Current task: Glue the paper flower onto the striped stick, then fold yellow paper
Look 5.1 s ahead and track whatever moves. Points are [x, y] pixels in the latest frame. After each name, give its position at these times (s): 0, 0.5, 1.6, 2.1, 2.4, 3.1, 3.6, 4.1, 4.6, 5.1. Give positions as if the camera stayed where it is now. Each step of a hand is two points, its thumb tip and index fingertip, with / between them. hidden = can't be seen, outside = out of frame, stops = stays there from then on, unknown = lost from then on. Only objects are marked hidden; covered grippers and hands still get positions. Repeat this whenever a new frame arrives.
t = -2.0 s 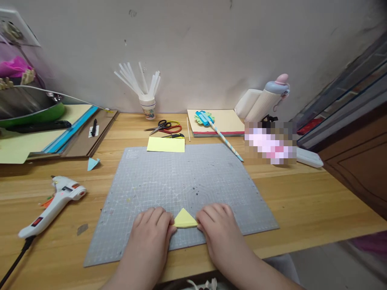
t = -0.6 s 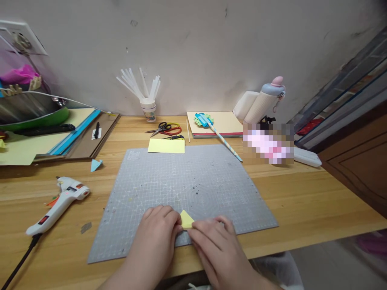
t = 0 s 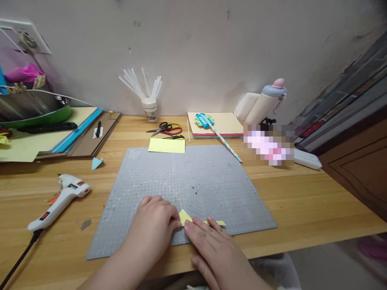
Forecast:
pleated yellow paper: [184, 220] [183, 218] [182, 220] [193, 217] [181, 205] [185, 219] [184, 215] [184, 219] stops
left hand: [177, 220]/[177, 225] [175, 240]/[187, 227] [141, 226]/[145, 219] [186, 222]/[190, 226] [190, 210]/[189, 206] [177, 226]/[182, 225] [178, 221]/[181, 226] [176, 225]/[179, 229] [176, 223]/[180, 229] [171, 224]/[177, 228]
right hand: [199, 252]/[184, 230] [199, 248]/[184, 236] [213, 244]/[203, 238] [233, 250]/[225, 257] [199, 230]/[196, 213] [199, 226]/[191, 224] [194, 220]/[189, 224] [195, 222]/[188, 228] [194, 222]/[188, 228] [195, 221]/[190, 225]

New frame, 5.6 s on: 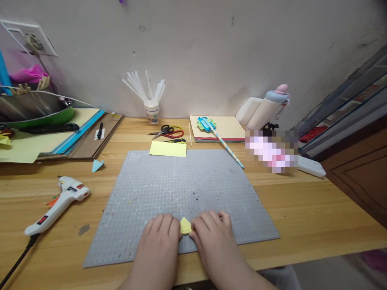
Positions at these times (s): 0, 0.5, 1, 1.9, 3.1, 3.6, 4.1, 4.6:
left hand: [171, 232]/[178, 237] [174, 231]/[177, 238] [182, 231]/[183, 238] [172, 237]/[170, 240] [173, 232]/[175, 238] [173, 232]/[175, 239] [173, 235]/[175, 240] [174, 257]/[183, 239]
right hand: [197, 229]/[193, 234] [185, 231]/[188, 235] [190, 229]/[196, 232] [195, 233]/[196, 238] [192, 229]/[192, 233] [193, 243]/[181, 237] [189, 257]/[180, 244] [201, 255]/[188, 246]

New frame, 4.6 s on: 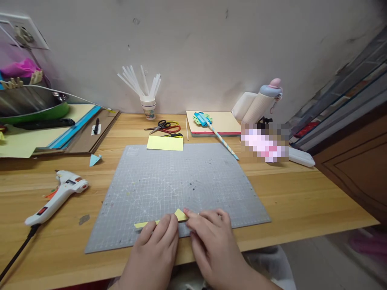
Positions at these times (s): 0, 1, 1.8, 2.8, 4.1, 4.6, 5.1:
left hand: [171, 240]/[179, 225] [176, 218]/[178, 226] [184, 243]/[190, 237] [179, 216]/[180, 221] [175, 218]/[174, 222] [177, 215]/[179, 222] [179, 217]/[183, 223]
right hand: [196, 237]/[184, 230] [210, 239]/[199, 232] [198, 220]/[192, 214] [193, 216]/[190, 218] [193, 218]/[191, 222] stops

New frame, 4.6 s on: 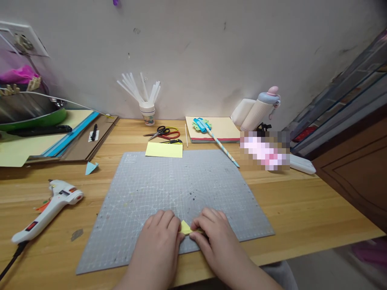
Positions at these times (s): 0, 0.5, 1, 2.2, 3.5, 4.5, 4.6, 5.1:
pleated yellow paper: [185, 229] [187, 230] [186, 234] [188, 232] [181, 234] [185, 233] [185, 232] [194, 214]
left hand: [177, 230]/[180, 237] [180, 231]/[184, 238] [177, 238]/[178, 244] [179, 234]/[184, 240] [139, 253]/[153, 243] [180, 258]/[184, 237] [178, 250]/[183, 234] [188, 234]/[185, 238]
right hand: [195, 232]/[195, 236] [197, 232]/[194, 236] [198, 239]/[195, 242] [196, 226]/[196, 235] [199, 251]/[185, 235] [214, 249]/[205, 233] [221, 248]/[211, 232] [248, 257]/[244, 255]

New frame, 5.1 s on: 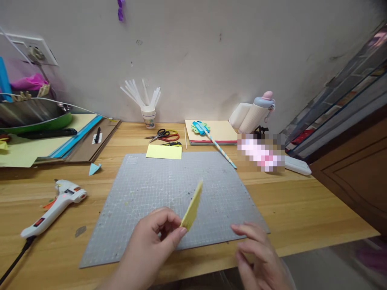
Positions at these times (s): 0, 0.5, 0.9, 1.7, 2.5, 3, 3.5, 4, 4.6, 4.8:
pleated yellow paper: [191, 211] [175, 220] [180, 226] [178, 224] [179, 224] [180, 228] [179, 227] [179, 226] stops
left hand: [184, 229]/[182, 233] [186, 255]/[188, 254] [170, 233]/[177, 228] [172, 227]/[175, 231] [174, 225]/[178, 230] [174, 230]/[175, 233] [173, 229]/[173, 233] [173, 225]/[173, 236] [168, 239]/[180, 228] [167, 239]/[179, 232]
right hand: [242, 251]/[236, 247] [193, 228]/[184, 218] [190, 235]/[183, 222] [186, 226]/[182, 230] [186, 226]/[183, 229] [189, 227]/[185, 232] [186, 228]/[184, 231] [185, 225]/[187, 230] [186, 223]/[186, 230] [184, 245]/[176, 228]

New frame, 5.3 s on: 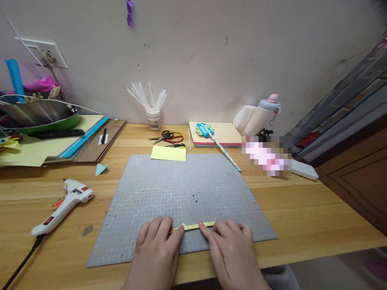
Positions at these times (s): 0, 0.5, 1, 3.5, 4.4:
left hand: [173, 237]/[183, 232] [172, 239]/[183, 231] [171, 241]/[182, 236] [149, 246]/[151, 227] [179, 229]/[182, 236]
right hand: [212, 238]/[199, 225] [226, 242]/[218, 214] [193, 257]/[182, 227] [189, 257]/[177, 239] [226, 247]/[217, 236]

